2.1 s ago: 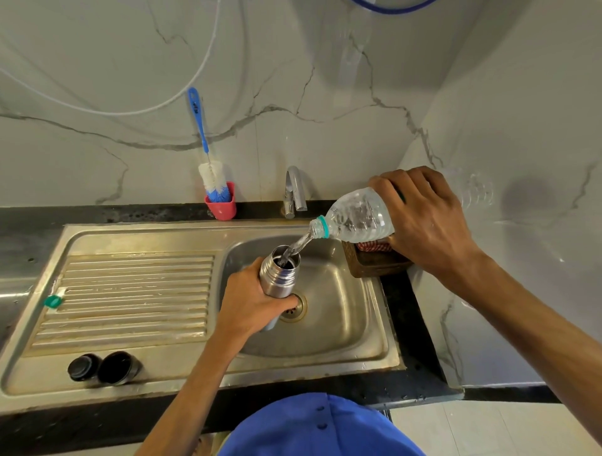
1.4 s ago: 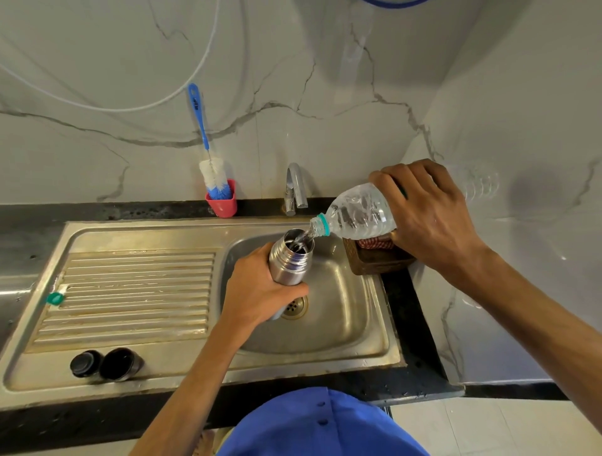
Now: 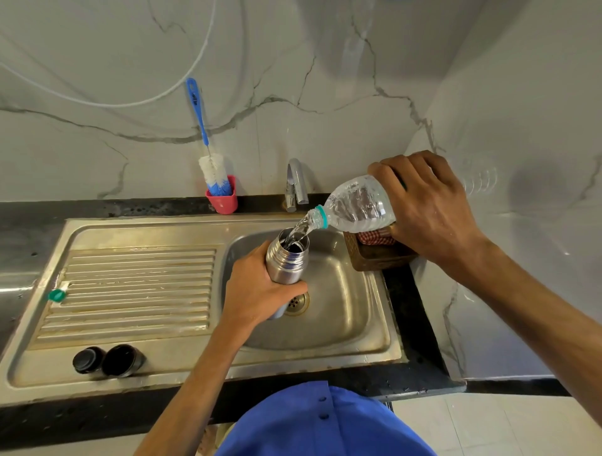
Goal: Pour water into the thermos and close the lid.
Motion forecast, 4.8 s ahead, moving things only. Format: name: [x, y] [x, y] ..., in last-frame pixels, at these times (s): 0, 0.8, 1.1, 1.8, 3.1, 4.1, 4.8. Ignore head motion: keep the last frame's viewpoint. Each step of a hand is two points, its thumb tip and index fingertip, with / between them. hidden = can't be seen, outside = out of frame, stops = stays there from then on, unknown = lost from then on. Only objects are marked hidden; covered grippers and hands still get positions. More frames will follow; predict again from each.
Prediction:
stainless steel thermos: [284, 269] [281, 273] [280, 273] [273, 269] outside outside outside
clear plastic water bottle: [395, 197] [397, 195] [395, 196] [378, 198] [152, 208] [119, 207] [122, 209]
left hand: [304, 286]/[287, 251] [302, 290]/[286, 259] [300, 290]/[285, 258] [293, 287]/[278, 254] [31, 290]/outside outside outside
right hand: [400, 192]/[383, 167] [405, 185]/[385, 163] [404, 187]/[383, 165] [388, 192]/[364, 171] [111, 219]/[146, 182] [87, 210]/[125, 196] [40, 297]/[40, 282]

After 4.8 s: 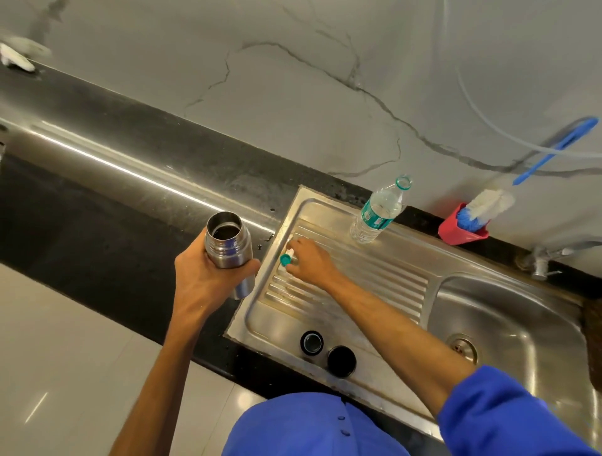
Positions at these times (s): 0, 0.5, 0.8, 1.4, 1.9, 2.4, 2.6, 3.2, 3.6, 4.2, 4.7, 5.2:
stainless steel thermos: [232, 255] [222, 268] [237, 265] [310, 261] [296, 262] [300, 262] [302, 260] [298, 262] [295, 264] [298, 265] [272, 279] [251, 311]
green bottle cap: [286, 260] [288, 260] [302, 255] [416, 163] [412, 177] [414, 176] [412, 176] [416, 183] [407, 178] [412, 181] [406, 180] [406, 180]
left hand: [256, 266]/[233, 238] [247, 276]/[222, 250] [262, 277]/[240, 250] [329, 281]/[316, 249] [315, 282]/[300, 251] [320, 281]/[306, 251] [322, 278]/[308, 247] [318, 280]/[303, 248] [314, 283]/[301, 251] [317, 284]/[303, 252] [295, 295]/[276, 263] [276, 323]/[254, 292]
right hand: [287, 265]/[287, 248] [284, 262]/[280, 252] [293, 257]/[292, 246] [414, 166]/[420, 160] [407, 183]/[411, 181] [411, 181]/[416, 181] [405, 180]/[412, 179] [400, 174]/[420, 177] [404, 182]/[406, 170] [401, 179]/[414, 176] [314, 364]/[310, 333] [304, 349]/[305, 332]

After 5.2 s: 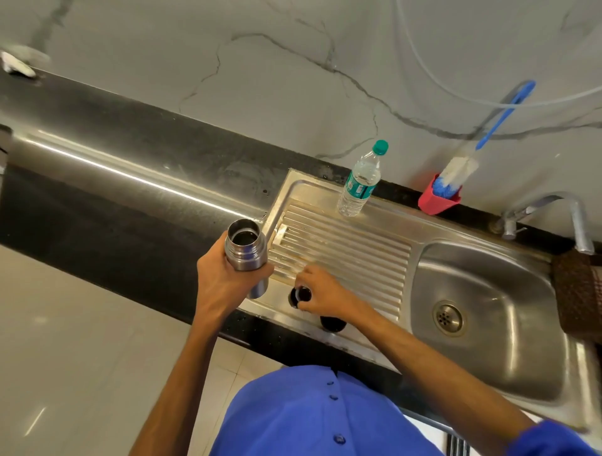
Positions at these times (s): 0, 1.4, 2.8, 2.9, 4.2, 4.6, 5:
stainless steel thermos: [248, 258] [467, 287] [394, 288] [384, 287] [343, 296] [345, 288] [349, 292]
black thermos stopper: [300, 296] [562, 249] [422, 273] [409, 271] [359, 284] [361, 274] [372, 275]
left hand: [271, 268]/[250, 241] [481, 311]/[483, 275] [414, 304]/[414, 269] [405, 303]/[404, 268] [359, 314]/[359, 280] [367, 305]/[366, 273] [369, 306]/[369, 280]
right hand: [298, 304]/[299, 290] [554, 278]/[564, 231] [411, 288]/[394, 254] [398, 287]/[381, 253] [358, 294]/[336, 270] [347, 291]/[347, 251] [351, 279]/[357, 255]

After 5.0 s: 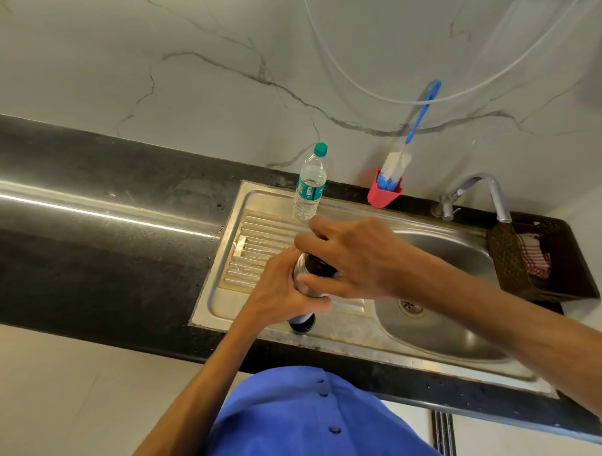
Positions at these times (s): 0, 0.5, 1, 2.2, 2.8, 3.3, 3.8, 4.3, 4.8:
stainless steel thermos: [305, 287] [298, 273] [289, 289] [236, 283] [272, 285] [279, 286] [284, 297] [281, 293] [286, 300]
black thermos stopper: [320, 265] [318, 256] [299, 262] [237, 253] hidden hidden hidden hidden hidden
steel thermos cup lid with black interior: [302, 322] [302, 322] [302, 322] [301, 310] [287, 247] [288, 270] [291, 278] [291, 279] [295, 286]
left hand: [327, 297]/[321, 272] [318, 288]/[316, 258] [312, 294]/[306, 277] [261, 290]/[241, 260] [294, 295]/[284, 266] [306, 294]/[291, 265] [307, 306]/[298, 279] [304, 303]/[296, 275] [306, 311]/[298, 288]
right hand: [299, 271]/[304, 249] [297, 267]/[303, 241] [275, 262]/[280, 246] [297, 327]/[295, 302] [276, 262]/[279, 226] [279, 291]/[271, 256] [273, 280]/[306, 264] [281, 292]/[276, 253] [275, 291]/[280, 266]

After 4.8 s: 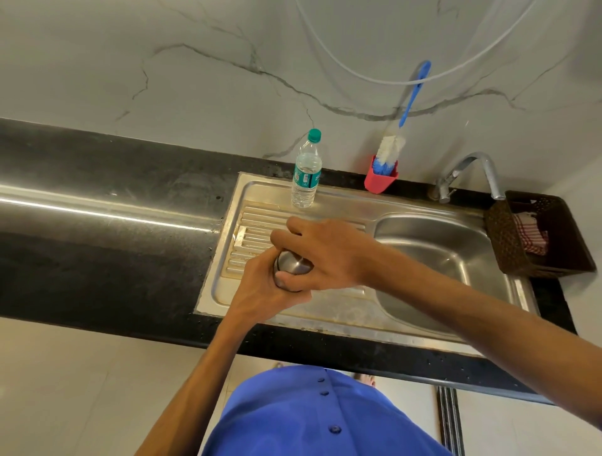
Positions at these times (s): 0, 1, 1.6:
stainless steel thermos: [286, 280] [223, 286] [219, 274]
steel thermos cup lid with black interior: [293, 263] [219, 268] [210, 258]
left hand: [305, 290]/[297, 268] [241, 288]/[227, 271] [230, 280]/[214, 272]
right hand: [274, 269]/[278, 246] [279, 240]/[279, 244] [327, 262]/[327, 267]

